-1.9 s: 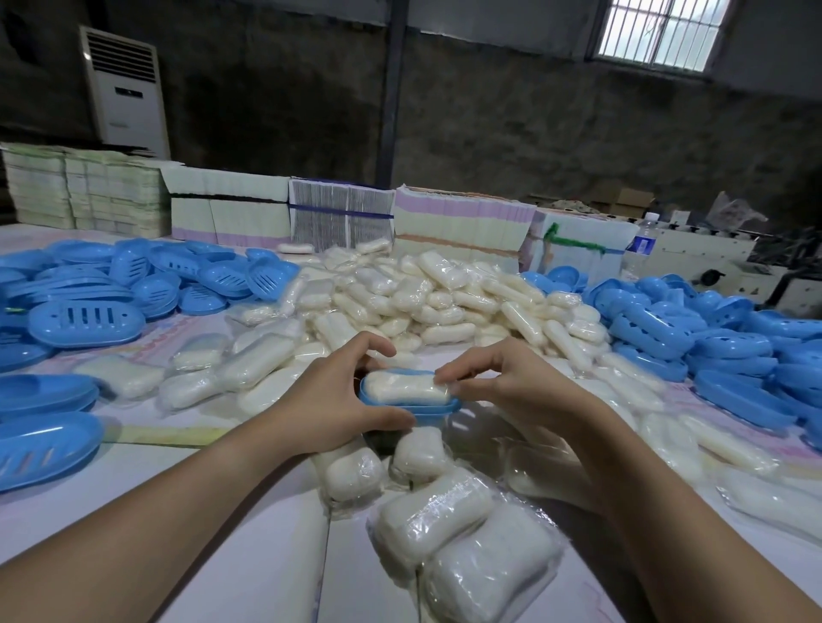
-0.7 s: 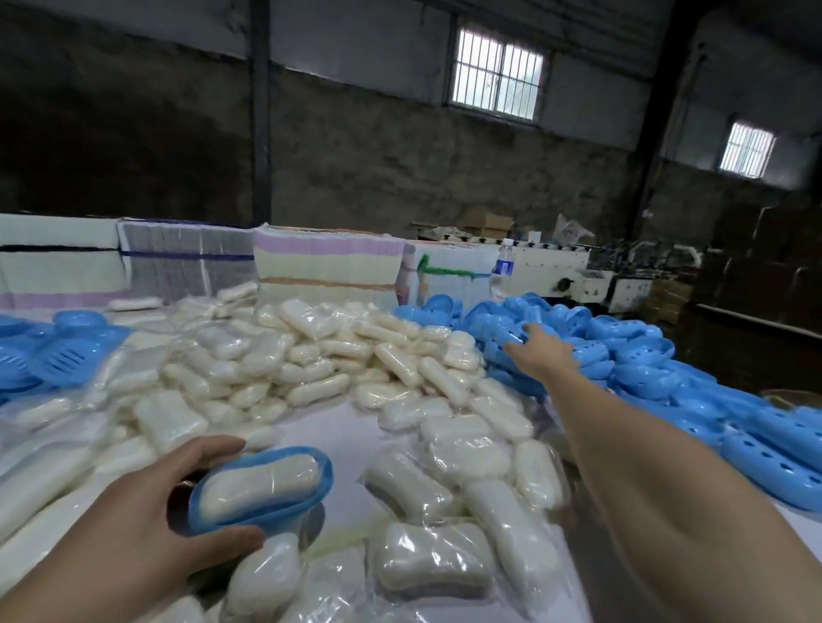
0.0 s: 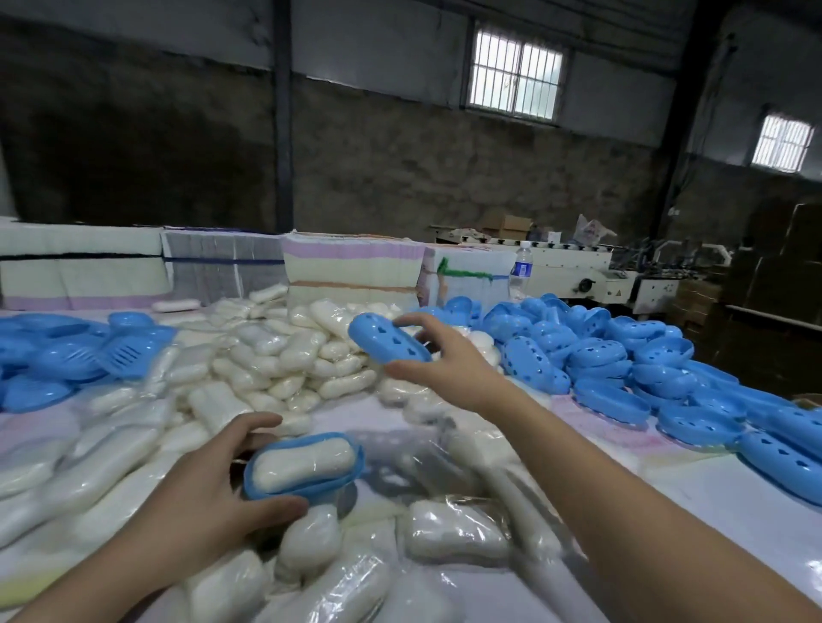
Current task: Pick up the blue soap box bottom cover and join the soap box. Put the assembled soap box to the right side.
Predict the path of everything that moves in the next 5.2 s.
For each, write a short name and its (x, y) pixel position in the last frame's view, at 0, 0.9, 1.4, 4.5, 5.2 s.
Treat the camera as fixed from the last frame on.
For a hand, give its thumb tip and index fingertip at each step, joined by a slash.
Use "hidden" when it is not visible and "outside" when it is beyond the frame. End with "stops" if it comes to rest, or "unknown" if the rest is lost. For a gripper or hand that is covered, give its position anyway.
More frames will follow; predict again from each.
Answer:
blue slotted soap box lid: (306, 484) (284, 482) (297, 462) hidden hidden
blue perforated soap box cover: (388, 340) (273, 468) (274, 449) hidden hidden
left hand: (306, 530)/(292, 419) (297, 509)/(275, 411) (297, 493)/(286, 412) unknown
right hand: (384, 368)/(391, 325) (317, 487)/(291, 424) (326, 473)/(304, 413) unknown

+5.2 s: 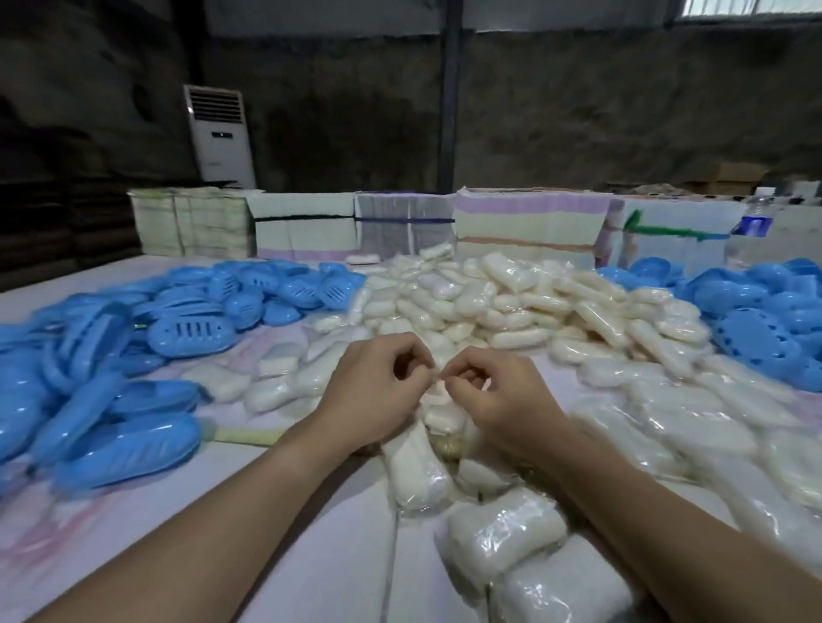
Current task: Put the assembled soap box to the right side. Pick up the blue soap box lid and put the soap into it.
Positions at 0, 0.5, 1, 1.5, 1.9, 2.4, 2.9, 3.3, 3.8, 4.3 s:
blue slotted soap box lid: (190, 335) (233, 318) (268, 304) (296, 292) (455, 319) (501, 402) (502, 403) (496, 398) (497, 401) (487, 412)
wrapped white soap bar: hidden hidden hidden hidden hidden hidden hidden (568, 365) (477, 377) (482, 393)
left hand: (422, 368)/(432, 371) (224, 344)/(235, 311) (217, 354)/(219, 347) (298, 319)/(308, 282) (451, 344)/(432, 322) (476, 432)/(468, 382) (480, 433)/(471, 366) (476, 433)/(457, 368) (474, 430)/(447, 367) (472, 426)/(447, 365)
right hand: (450, 382)/(441, 385) (425, 405)/(408, 396) (428, 411)/(411, 406) (427, 410)/(412, 404) (463, 365)/(447, 362) (547, 360)/(553, 352) (568, 427)/(583, 401) (566, 332)/(563, 294) (499, 380)/(499, 350) (527, 396)/(515, 367)

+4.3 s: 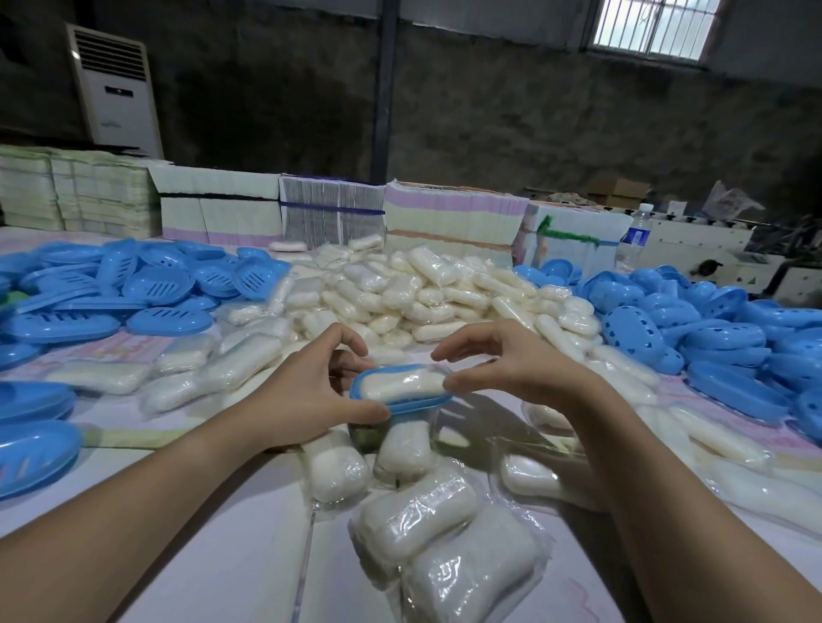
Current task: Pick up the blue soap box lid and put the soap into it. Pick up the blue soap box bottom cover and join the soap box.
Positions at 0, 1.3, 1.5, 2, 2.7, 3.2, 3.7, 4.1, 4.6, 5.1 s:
blue slotted soap box lid: (403, 402) (406, 401) (405, 402) (403, 402) (399, 402) (392, 379) (386, 357) (382, 357) (384, 360) (388, 362)
wrapped white soap bar: (403, 384) (403, 386) (402, 386) (401, 386) (385, 385) hidden hidden hidden hidden hidden
blue perforated soap box cover: (633, 334) (633, 334) (634, 320) (627, 296) (405, 355) (403, 359) (396, 347) (390, 347) (393, 349) (387, 337)
left hand: (392, 416)/(369, 358) (388, 428)/(372, 360) (381, 434)/(367, 361) (381, 436)/(366, 363) (379, 420)/(364, 356) (387, 387)/(367, 327) (383, 356)/(392, 325) (378, 348)/(390, 324) (382, 354)/(393, 322) (373, 338)/(392, 319)
right hand: (445, 385)/(435, 358) (637, 333)/(637, 309) (635, 338)/(633, 327) (598, 321)/(622, 297) (419, 390)/(407, 336) (418, 398)/(411, 335) (409, 382)/(408, 314) (400, 384)/(403, 310) (402, 381)/(406, 313) (390, 385)/(403, 309)

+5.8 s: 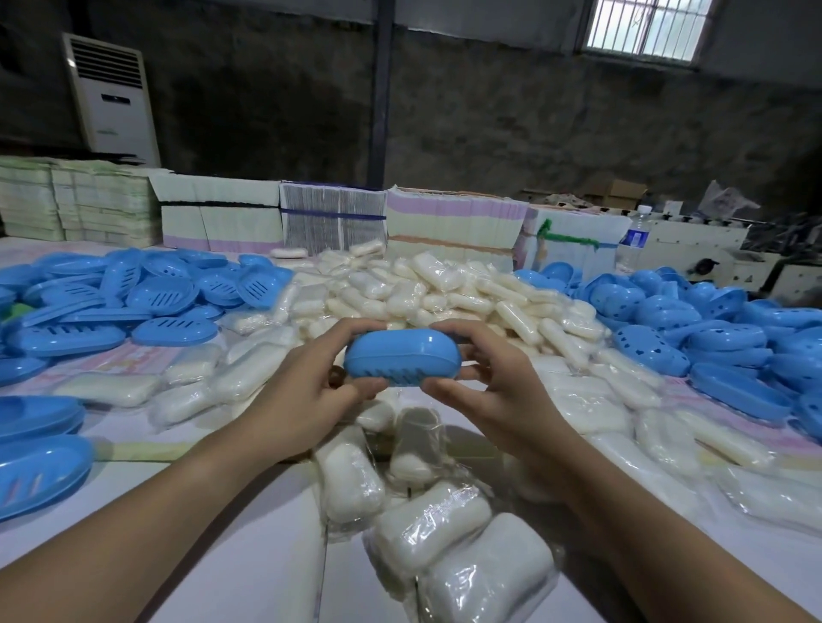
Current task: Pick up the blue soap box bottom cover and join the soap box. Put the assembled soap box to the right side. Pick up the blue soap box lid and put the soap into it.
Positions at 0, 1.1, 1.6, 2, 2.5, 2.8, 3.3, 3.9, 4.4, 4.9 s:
blue perforated soap box cover: (403, 351) (802, 377) outside outside hidden hidden hidden hidden hidden hidden
blue slotted soap box lid: (175, 330) (175, 330) (175, 330) (175, 330) (175, 330) (175, 330) (175, 330) (242, 299) (292, 277) (421, 350)
left hand: (382, 380)/(386, 330) (404, 406)/(407, 367) unknown
right hand: (424, 381)/(428, 332) (782, 380)/outside outside (736, 356)/(722, 361) (417, 370)/(413, 389) (403, 383)/(387, 387) (357, 405)/(344, 384) (358, 406)/(342, 381) (363, 401)/(349, 379) (467, 355)/(452, 368)

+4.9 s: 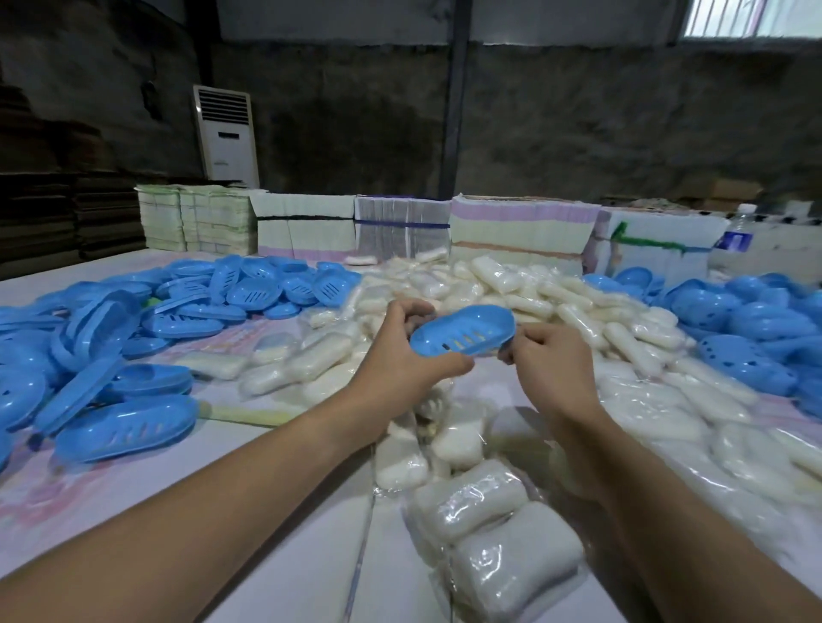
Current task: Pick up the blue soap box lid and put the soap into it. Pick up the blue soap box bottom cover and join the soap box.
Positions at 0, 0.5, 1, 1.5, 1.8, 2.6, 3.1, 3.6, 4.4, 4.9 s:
blue slotted soap box lid: (462, 333) (474, 401) (494, 405) (498, 405) (500, 403) (482, 421) (479, 420) (480, 421) (516, 409) (509, 407)
blue perforated soap box cover: (745, 364) (745, 364) (745, 364) (745, 364) (745, 364) (745, 364) (745, 364) (745, 364) (721, 348) (725, 316)
left hand: (470, 367)/(437, 312) (477, 440)/(485, 360) (476, 442)/(477, 366) (474, 444)/(478, 357) (479, 445)/(475, 358) (468, 447)/(469, 358) (468, 444)/(461, 382) (469, 442)/(463, 380) (462, 455)/(480, 364) (457, 458)/(476, 373)
right hand: (518, 351)/(501, 362) (608, 325)/(597, 329) (615, 391)/(611, 367) (593, 405)/(575, 360) (562, 406)/(579, 398) (489, 414)/(484, 383) (523, 412)/(515, 385) (528, 399)/(519, 377) (723, 360)/(742, 352) (716, 335)/(760, 321)

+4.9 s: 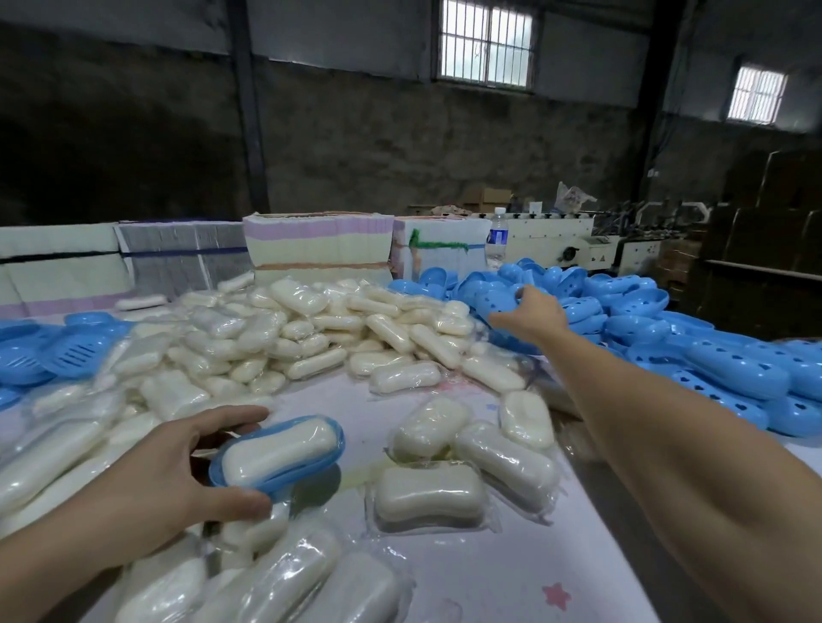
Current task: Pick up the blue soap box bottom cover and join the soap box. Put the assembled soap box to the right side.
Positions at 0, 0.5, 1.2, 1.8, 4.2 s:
blue slotted soap box lid: (280, 471) (282, 474) (272, 475) (278, 453) hidden
blue perforated soap box cover: (495, 301) (272, 402) (258, 451) (255, 440) hidden
left hand: (255, 540)/(275, 420) (262, 515)/(267, 406) (263, 503)/(254, 392) (260, 482)/(261, 399) unknown
right hand: (491, 318)/(517, 300) (314, 415)/(290, 371) (313, 459)/(274, 416) (309, 457)/(271, 405) unknown

